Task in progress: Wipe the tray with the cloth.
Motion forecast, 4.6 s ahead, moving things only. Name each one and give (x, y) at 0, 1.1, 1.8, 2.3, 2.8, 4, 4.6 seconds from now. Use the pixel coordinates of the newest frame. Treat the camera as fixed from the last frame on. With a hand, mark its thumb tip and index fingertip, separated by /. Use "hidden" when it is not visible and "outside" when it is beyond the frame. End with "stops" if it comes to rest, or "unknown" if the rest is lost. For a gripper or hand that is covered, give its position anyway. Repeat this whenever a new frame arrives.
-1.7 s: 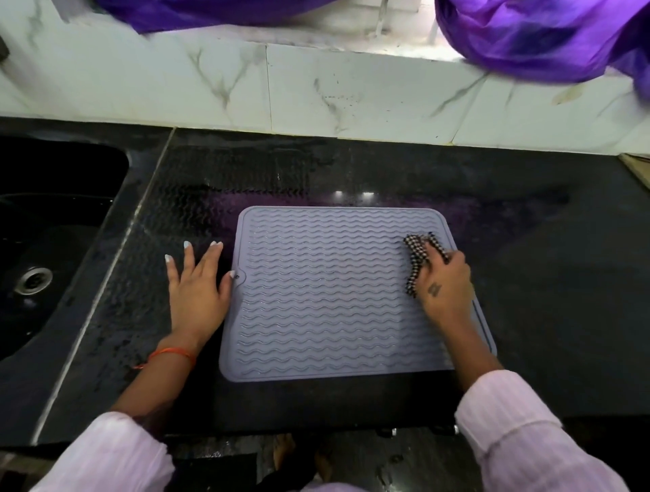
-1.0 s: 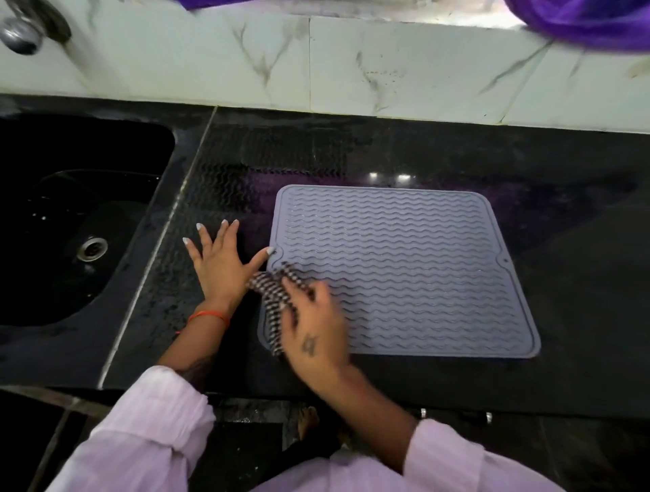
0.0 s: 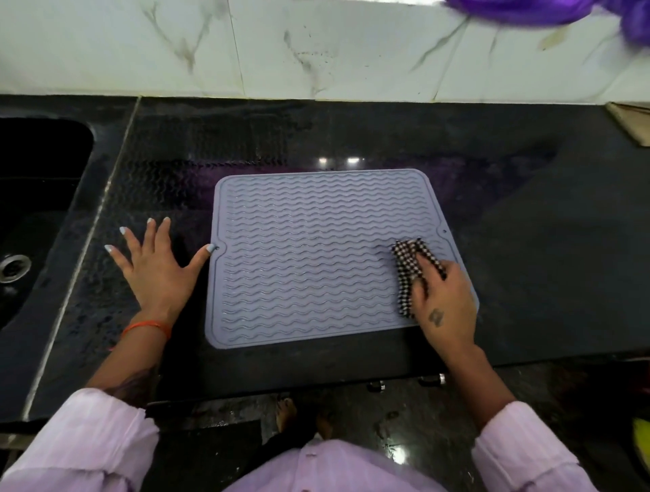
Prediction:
black and white checkered cloth: (412, 268) (321, 220) (228, 185) (235, 193) (235, 209) (232, 252) (234, 293)
left hand: (210, 246)/(161, 221) (210, 245)/(204, 227) (211, 242)/(206, 228) (211, 241)/(205, 228) (210, 239)/(205, 228) (204, 246)/(202, 224) (208, 241)/(204, 222)
right hand: (417, 279)/(421, 260) (306, 215)/(313, 194) (245, 187)/(223, 165) (260, 195)/(227, 171) (260, 213)/(226, 186) (266, 266)/(221, 233) (266, 314)/(224, 292)

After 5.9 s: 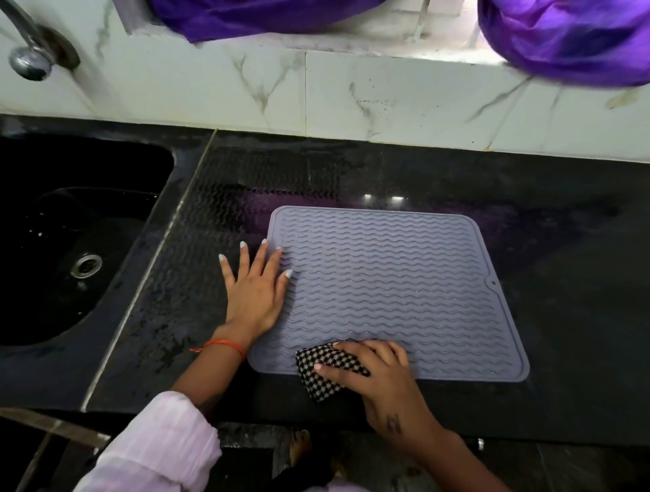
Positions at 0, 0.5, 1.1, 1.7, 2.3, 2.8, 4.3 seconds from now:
black and white checkered cloth: (327, 369) (349, 323) (345, 289) (339, 251) (344, 228) (364, 212) (388, 272)
left hand: (288, 271)/(277, 244) (317, 262)/(305, 232) (317, 262)/(303, 236) stops
right hand: (357, 392)/(315, 360) (383, 344)/(347, 309) (374, 305)/(340, 279) (363, 265)/(334, 244) (372, 222)/(338, 210) (393, 221)/(362, 200) (417, 294)/(386, 259)

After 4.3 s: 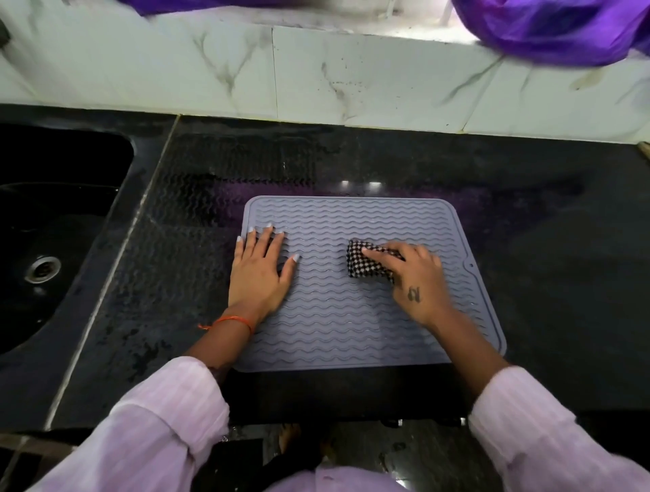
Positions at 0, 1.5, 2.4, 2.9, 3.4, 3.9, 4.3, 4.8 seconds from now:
black and white checkered cloth: (369, 260) (412, 344) (410, 264) (406, 238) (412, 212) (436, 206) (446, 224) (449, 251)
right hand: (398, 280)/(367, 246) (450, 356)/(412, 333) (442, 273)/(410, 250) (431, 244)/(403, 228) (440, 214)/(411, 195) (457, 219)/(441, 193) (467, 235)/(452, 208) (466, 274)/(455, 242)

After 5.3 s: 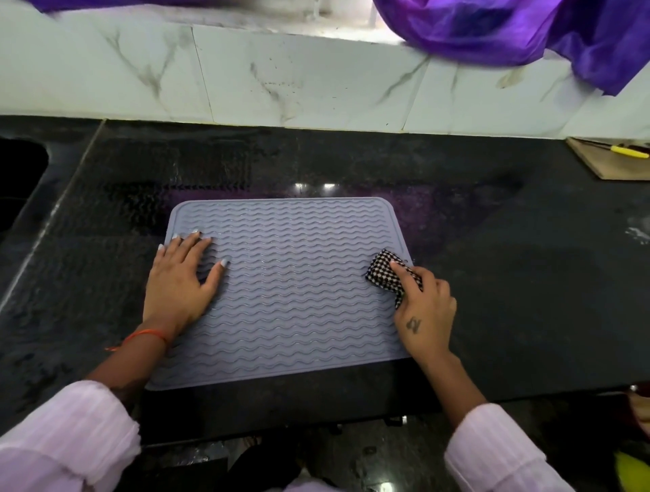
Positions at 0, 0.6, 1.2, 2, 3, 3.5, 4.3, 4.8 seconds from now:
black and white checkered cloth: (390, 274) (401, 308) (380, 322) (254, 353) (164, 337) (182, 283) (184, 213) (196, 211)
left hand: (224, 261)/(207, 239) (224, 261)/(207, 238) (223, 261)/(206, 238) (219, 259)/(206, 235) (121, 241)/(131, 227) (129, 233)/(146, 222) (171, 231)/(163, 211) (171, 234)/(157, 214)
right hand: (407, 303)/(397, 267) (424, 340)/(414, 301) (405, 355)/(390, 312) (285, 376)/(249, 341) (199, 349)/(161, 331) (216, 288)/(174, 265) (198, 223)/(185, 191) (210, 224)/(196, 199)

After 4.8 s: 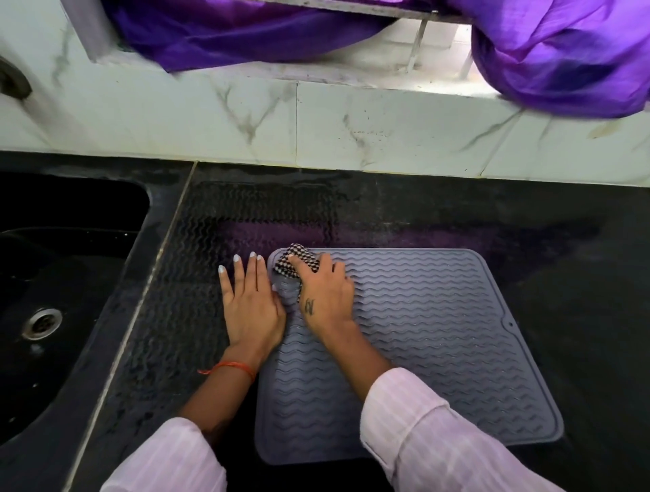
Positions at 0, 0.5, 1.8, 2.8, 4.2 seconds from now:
black and white checkered cloth: (296, 262) (371, 259) (274, 265) (489, 266) (516, 306)
left hand: (272, 285)/(254, 261) (273, 286)/(258, 262) (266, 291)/(260, 275) (269, 290)/(264, 261) (263, 290)/(258, 263)
right hand: (309, 275)/(295, 249) (387, 275)/(376, 247) (291, 279)/(278, 248) (499, 278)/(507, 256) (528, 324)/(535, 299)

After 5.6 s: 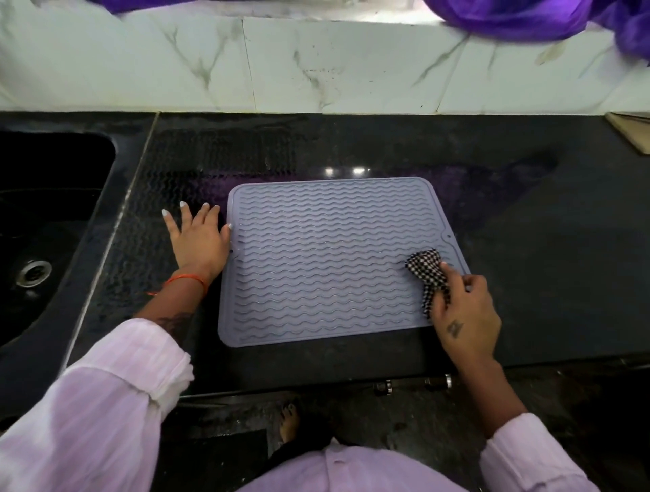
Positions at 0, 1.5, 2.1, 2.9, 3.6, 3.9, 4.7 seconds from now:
black and white checkered cloth: (429, 274) (430, 202) (411, 178) (278, 185) (339, 174) (312, 194) (312, 187)
left hand: (225, 223)/(212, 205) (226, 229)/(222, 219) stops
right hand: (438, 295)/(446, 267) (435, 209)/(451, 194) (416, 184)/(426, 174) (283, 190)/(292, 173) (328, 174)/(330, 177) (307, 188)/(318, 183) (307, 191)/(304, 173)

